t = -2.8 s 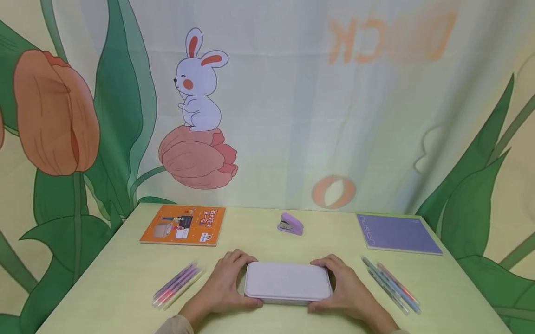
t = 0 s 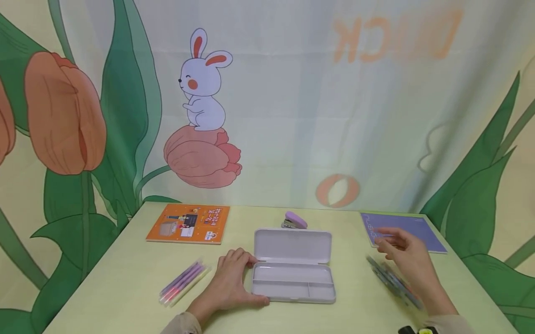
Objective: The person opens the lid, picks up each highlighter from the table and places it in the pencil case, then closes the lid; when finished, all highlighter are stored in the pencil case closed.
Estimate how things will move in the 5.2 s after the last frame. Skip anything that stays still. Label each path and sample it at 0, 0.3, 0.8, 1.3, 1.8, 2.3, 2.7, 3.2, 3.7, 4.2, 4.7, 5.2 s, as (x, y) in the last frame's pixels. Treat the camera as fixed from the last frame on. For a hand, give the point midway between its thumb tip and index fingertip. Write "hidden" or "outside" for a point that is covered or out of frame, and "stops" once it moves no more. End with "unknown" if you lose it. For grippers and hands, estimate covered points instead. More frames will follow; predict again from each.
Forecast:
orange highlighter: (402, 282) (402, 282) (402, 282) (401, 279) (405, 271) (378, 258) (348, 258) (304, 258) (292, 273) stops
right hand: (367, 229) (387, 245) (383, 261) (387, 262) (390, 258) (363, 248) (333, 247) (295, 249) (294, 252) (304, 240) (335, 226) (370, 233)

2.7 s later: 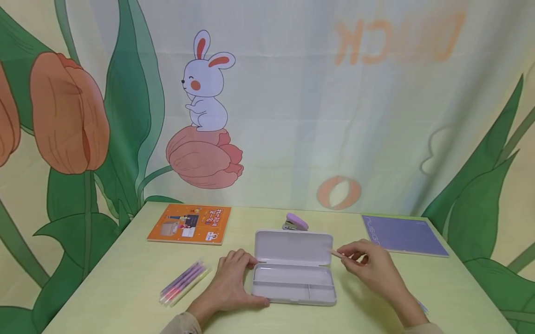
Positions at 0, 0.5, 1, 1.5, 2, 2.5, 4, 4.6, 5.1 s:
orange highlighter: (349, 261) (305, 260) (292, 275) stops
blue highlighter: (405, 291) (405, 291) (405, 291) (405, 291) (405, 291) (405, 291) (402, 276) (369, 255) (329, 251)
right hand: (334, 249) (295, 251) (294, 254) (305, 242) (336, 228) (371, 235) (384, 263) (352, 245) (316, 243)

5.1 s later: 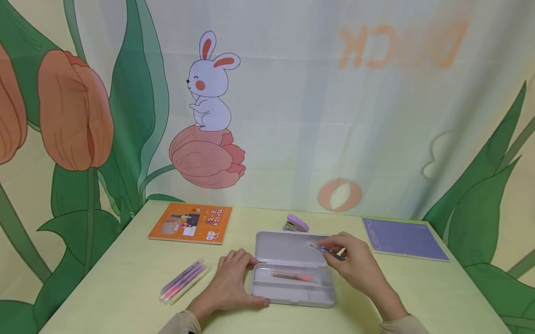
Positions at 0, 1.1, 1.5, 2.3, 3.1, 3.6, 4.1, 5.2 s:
blue highlighter: (329, 252) (292, 281) stops
teal highlighter: (383, 283) (383, 283) (383, 283) (383, 283) (383, 283) (383, 278) (377, 261) (313, 254)
right hand: (317, 245) (294, 251) (310, 239) (356, 232) (366, 258) (368, 263) (361, 249) (300, 246)

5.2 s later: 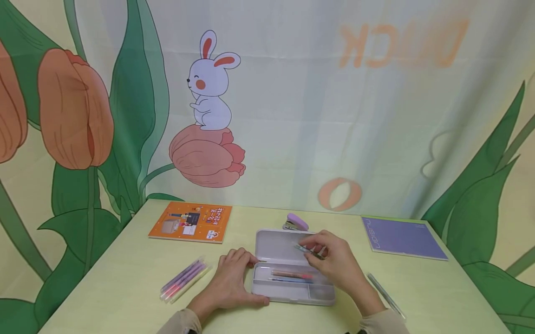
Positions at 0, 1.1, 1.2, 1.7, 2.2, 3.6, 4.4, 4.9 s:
teal highlighter: (313, 253) (291, 276) stops
gray-green highlighter: (386, 295) (386, 295) (386, 295) (386, 295) (386, 295) (362, 276) (311, 266) (293, 273)
right hand: (300, 245) (311, 244) (316, 242) (344, 243) (362, 261) (351, 266) (303, 255) (290, 255)

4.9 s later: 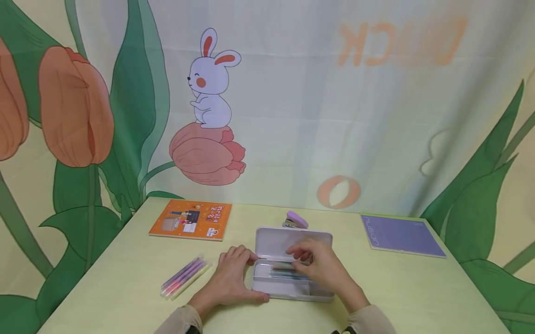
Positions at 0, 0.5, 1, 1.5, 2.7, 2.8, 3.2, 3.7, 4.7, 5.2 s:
purple highlighter: (181, 274) (181, 274) (181, 274) (181, 274) (181, 274) (181, 274) (181, 274) (184, 269) (211, 253) (253, 252)
left hand: (265, 269) (265, 270) (265, 270) (264, 270) (245, 252) (235, 246) (203, 246) (195, 256) (221, 245) (260, 245)
right hand: (289, 252) (306, 247) (324, 255) (322, 267) stops

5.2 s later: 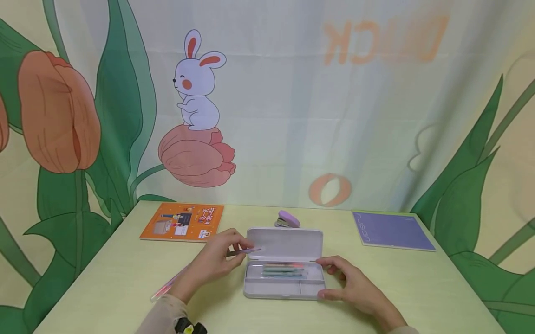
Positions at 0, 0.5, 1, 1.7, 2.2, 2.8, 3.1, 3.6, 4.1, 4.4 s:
purple highlighter: (243, 252) (271, 255) (281, 273) stops
lilac-pink highlighter: (167, 286) (167, 286) (167, 286) (167, 286) (167, 286) (167, 286) (179, 277) (175, 269) (216, 260) (254, 267)
left hand: (251, 245) (277, 247) (284, 252) (273, 244) (233, 239) (193, 258) (190, 263) (190, 259) (226, 253) (256, 260)

